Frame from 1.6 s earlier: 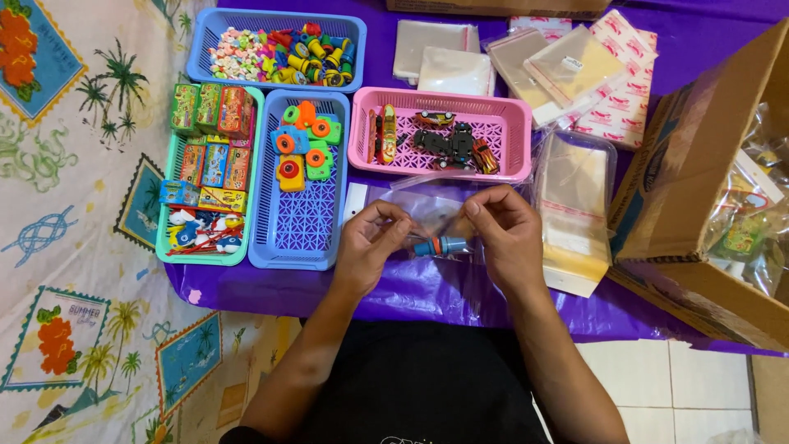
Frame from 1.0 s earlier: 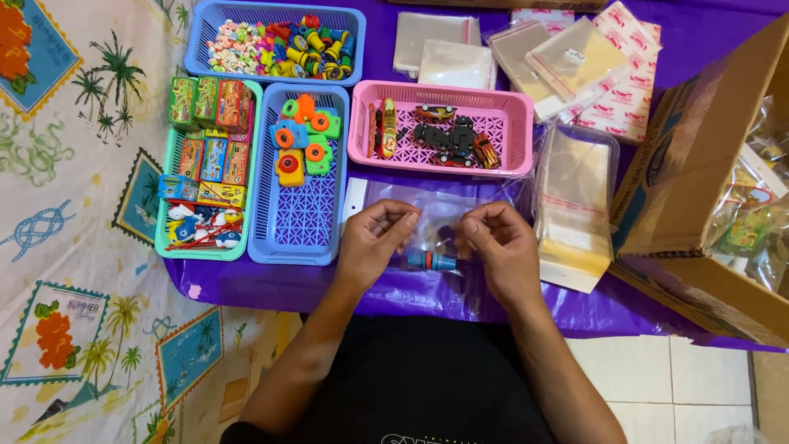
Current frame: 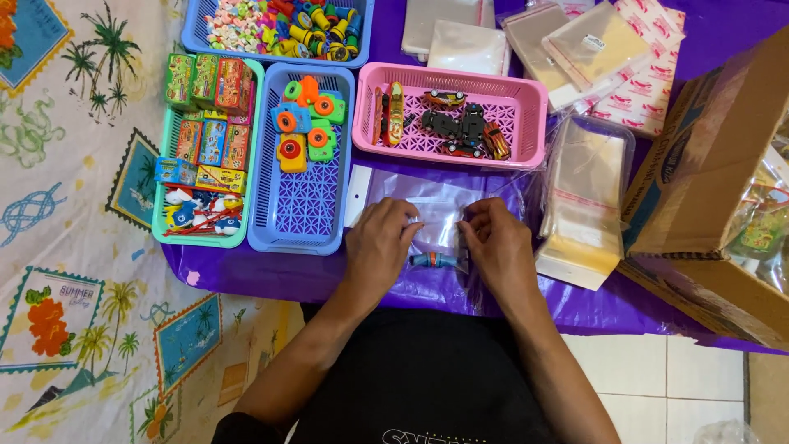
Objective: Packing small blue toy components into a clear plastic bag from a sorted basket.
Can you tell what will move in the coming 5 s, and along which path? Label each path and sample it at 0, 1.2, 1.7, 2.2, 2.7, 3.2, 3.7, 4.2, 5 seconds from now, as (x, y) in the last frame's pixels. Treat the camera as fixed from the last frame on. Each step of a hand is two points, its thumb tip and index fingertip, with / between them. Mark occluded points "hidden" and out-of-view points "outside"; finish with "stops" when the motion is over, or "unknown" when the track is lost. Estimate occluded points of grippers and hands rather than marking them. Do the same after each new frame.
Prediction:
left hand: (421, 225)/(414, 216) (406, 257)/(416, 246) (408, 254)/(418, 244) (404, 254)/(427, 225) (392, 267)/(428, 222) (388, 256)/(429, 222) (419, 212)/(422, 206) (421, 214)/(414, 204) (425, 205)/(424, 195)
right hand: (461, 226)/(472, 213) (407, 209)/(413, 214) (402, 204)/(415, 203) (472, 179)/(473, 169) (546, 152)/(549, 156) (565, 149)/(558, 131) (447, 212)/(448, 186) (455, 219)/(456, 185) (453, 203)/(449, 199)

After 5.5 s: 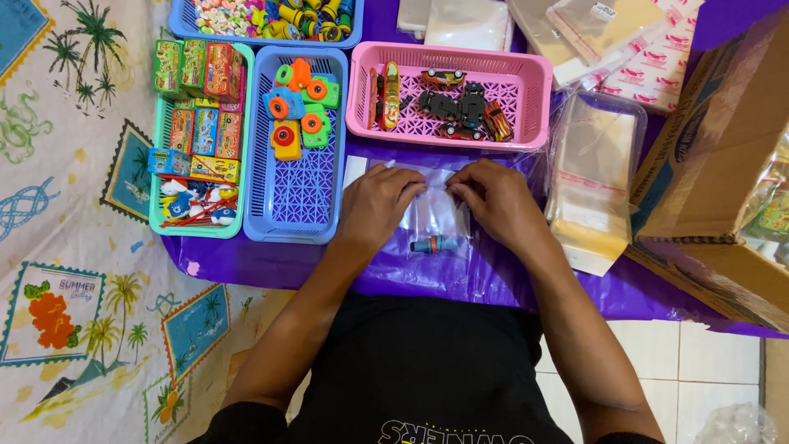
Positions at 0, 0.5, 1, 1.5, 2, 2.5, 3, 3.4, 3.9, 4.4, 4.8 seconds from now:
left hand: (423, 184)/(421, 181) (425, 193)/(423, 182) (420, 193)/(420, 178) (419, 198)/(421, 175) (412, 194)/(416, 180) (409, 200)/(417, 196) (413, 202)/(413, 201) (415, 203)/(409, 206) (414, 204)/(406, 209) (409, 215)/(407, 206) (389, 237)/(411, 201)
right hand: (453, 187)/(450, 185) (455, 189)/(453, 183) (452, 190)/(448, 182) (449, 202)/(449, 185) (455, 197)/(449, 190) (457, 197)/(451, 195) (453, 202)/(449, 203) (458, 211)/(450, 204) (463, 211)/(453, 203) (463, 207)/(454, 202) (472, 219)/(454, 199)

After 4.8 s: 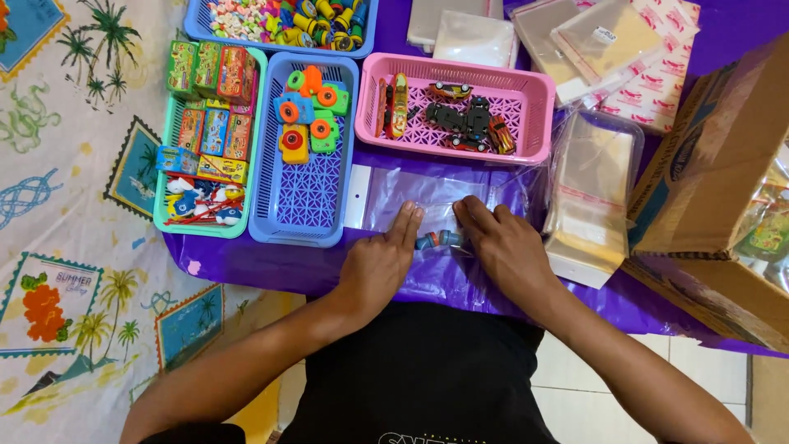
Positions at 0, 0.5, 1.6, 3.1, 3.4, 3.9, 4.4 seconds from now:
small clear bag with blue toy: (440, 232) (439, 232) (430, 231) (465, 243) (462, 245) (486, 244) (500, 251)
clear bag with white header: (424, 197) (424, 197) (424, 197) (434, 198) (438, 207) stops
left hand: (394, 244)/(417, 209) (393, 246)/(419, 208) (402, 240)/(424, 210) (420, 193)/(415, 159) (470, 229)/(464, 220) (482, 211)/(483, 210) (488, 210)/(489, 215)
right hand: (476, 230)/(459, 210) (482, 229)/(444, 215) (438, 218)/(443, 211) (491, 222)/(480, 212) (487, 226)/(479, 213) (504, 229)/(504, 224) (525, 230)/(516, 227)

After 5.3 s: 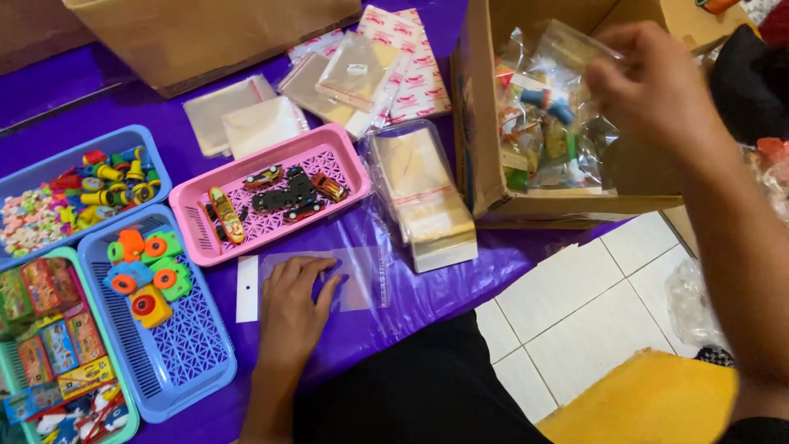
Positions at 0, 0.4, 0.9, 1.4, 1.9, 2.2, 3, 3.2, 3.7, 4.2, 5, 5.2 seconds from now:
small clear bag with blue toy: (561, 80) (526, 98) (549, 66) (520, 72) stops
clear bag with white header: (318, 281) (318, 281) (318, 281) (301, 283) (296, 288) (289, 292) (281, 289) (279, 291) (276, 297) stops
left hand: (338, 279)/(334, 262) (347, 275)/(342, 256) (343, 281)/(333, 255) (325, 288)/(310, 255) (323, 295)/(306, 260) (316, 300)/(297, 262) (309, 297)/(276, 261) (309, 294)/(275, 258) (319, 291)/(285, 263) (394, 232)/(381, 203) (403, 210)/(395, 209) (404, 206)/(394, 208)
right hand: (588, 75)/(600, 48) (538, 160)/(497, 122) (544, 122)/(536, 84) (413, 270)/(388, 253) (342, 307)/(334, 300) (340, 287)/(324, 285) (341, 272)/(321, 277) (366, 244)/(345, 242) (413, 213)/(399, 218) (403, 204)/(403, 201) stops

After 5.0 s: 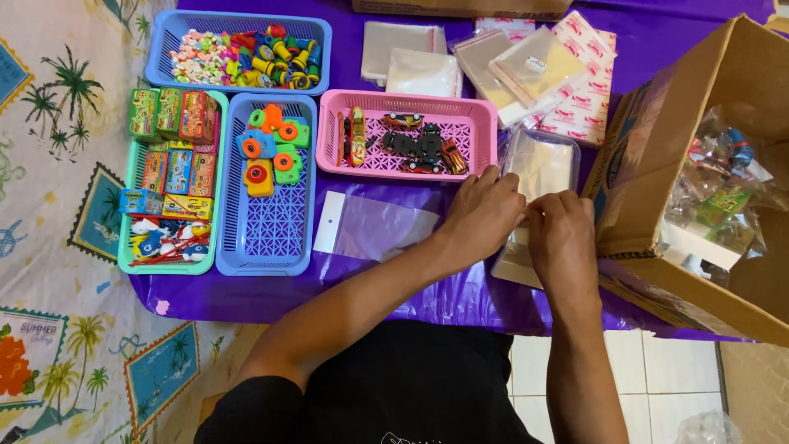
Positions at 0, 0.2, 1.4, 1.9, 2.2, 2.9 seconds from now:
empty clear self-seal bag: (540, 175) (540, 175) (547, 186) (539, 190) (531, 201) (519, 223)
left hand: (521, 215)/(513, 210) (527, 212)/(514, 209) (526, 199)/(524, 195) (522, 199)/(521, 196) (533, 207)/(531, 196) (504, 228)/(503, 220)
right hand: (527, 210)/(529, 213) (531, 209)/(534, 210) (527, 210)/(526, 200) (525, 212)/(529, 211) (535, 221)/(538, 217) (514, 237)/(534, 208)

